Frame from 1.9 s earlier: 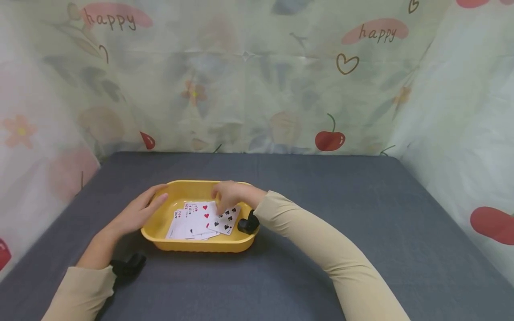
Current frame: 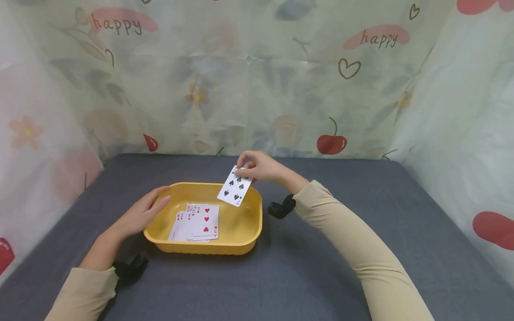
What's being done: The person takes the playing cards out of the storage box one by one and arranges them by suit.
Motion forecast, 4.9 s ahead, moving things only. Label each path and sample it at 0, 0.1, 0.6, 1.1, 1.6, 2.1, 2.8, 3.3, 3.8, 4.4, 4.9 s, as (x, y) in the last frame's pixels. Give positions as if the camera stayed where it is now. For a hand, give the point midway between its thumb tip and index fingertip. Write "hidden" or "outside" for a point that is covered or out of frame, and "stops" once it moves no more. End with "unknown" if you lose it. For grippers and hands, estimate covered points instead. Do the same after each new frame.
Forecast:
seven of spades card: (236, 186) (242, 182) (274, 174) (271, 182) (270, 183) (269, 186) stops
right hand: (238, 172) (245, 169) (275, 164) (273, 169) (273, 172) (274, 173) (225, 179) (203, 202) (201, 213) (204, 220) (200, 208)

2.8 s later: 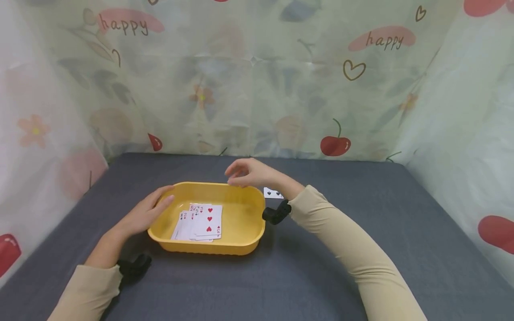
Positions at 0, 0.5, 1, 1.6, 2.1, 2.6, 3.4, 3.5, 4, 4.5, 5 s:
three of hearts card: (210, 219) (210, 219) (210, 219) (212, 225) (209, 220) (217, 187) (274, 171) (280, 172) (295, 176) (299, 183) (297, 185)
right hand: (229, 179) (207, 201) (204, 213) (207, 220) (203, 207) (217, 175) (270, 160) (275, 160) (294, 165) (298, 173) (296, 175)

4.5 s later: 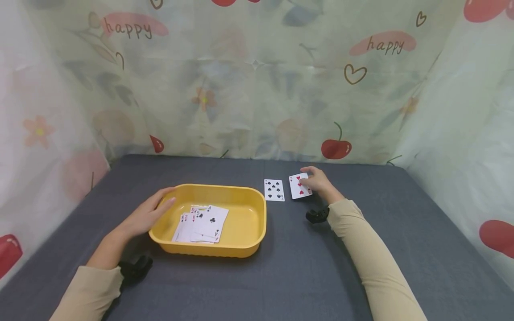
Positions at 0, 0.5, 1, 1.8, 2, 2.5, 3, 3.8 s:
right hand: (299, 175) (297, 178) (302, 178) (250, 176) (234, 184) (213, 198) (204, 212) (212, 222)

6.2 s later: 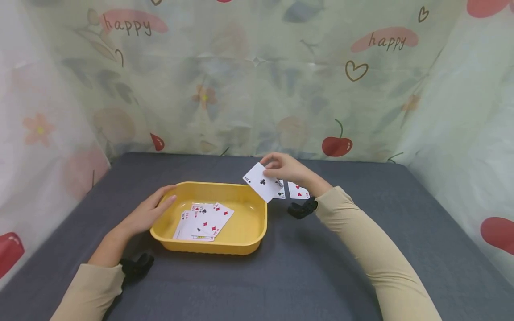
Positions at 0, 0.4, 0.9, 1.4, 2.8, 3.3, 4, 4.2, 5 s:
ace of clubs card: (263, 182) (285, 177) (309, 176) (322, 180) (321, 189) stops
right hand: (262, 169) (288, 165) (314, 167) (328, 171) (283, 169) (239, 178) (211, 202) (208, 207) (213, 220)

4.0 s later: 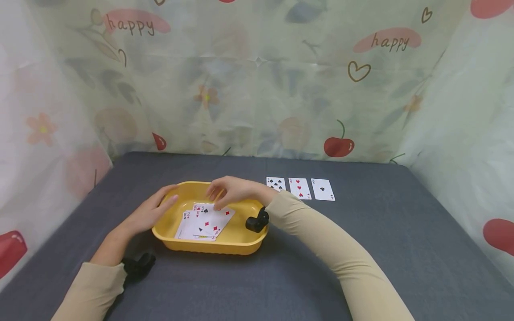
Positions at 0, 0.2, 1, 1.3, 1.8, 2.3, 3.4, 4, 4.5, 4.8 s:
four of diamonds card: (217, 220) (217, 220) (221, 222) (223, 226) (219, 219) (223, 204) (264, 186) (298, 184) (321, 182) (334, 182)
right hand: (213, 202) (210, 206) (215, 220) (217, 220) (215, 208) (221, 191) (264, 173) (299, 172) (323, 171) (336, 173)

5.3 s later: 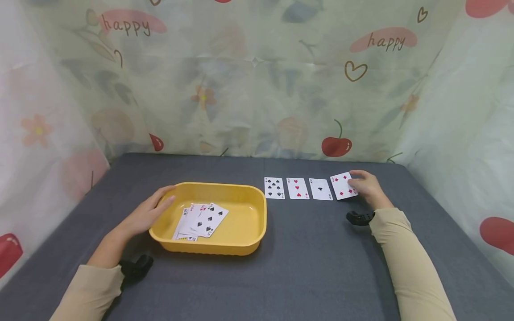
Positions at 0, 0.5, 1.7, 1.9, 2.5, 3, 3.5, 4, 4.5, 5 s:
five of spades card: (210, 218) (210, 218) (210, 218) (210, 218) (210, 218) (210, 218) (208, 222) (213, 225) (214, 223) (217, 205)
right hand: (346, 176) (350, 179) (256, 172) (240, 176) (210, 196) (203, 208) (206, 218) (211, 222) (209, 214) (214, 191)

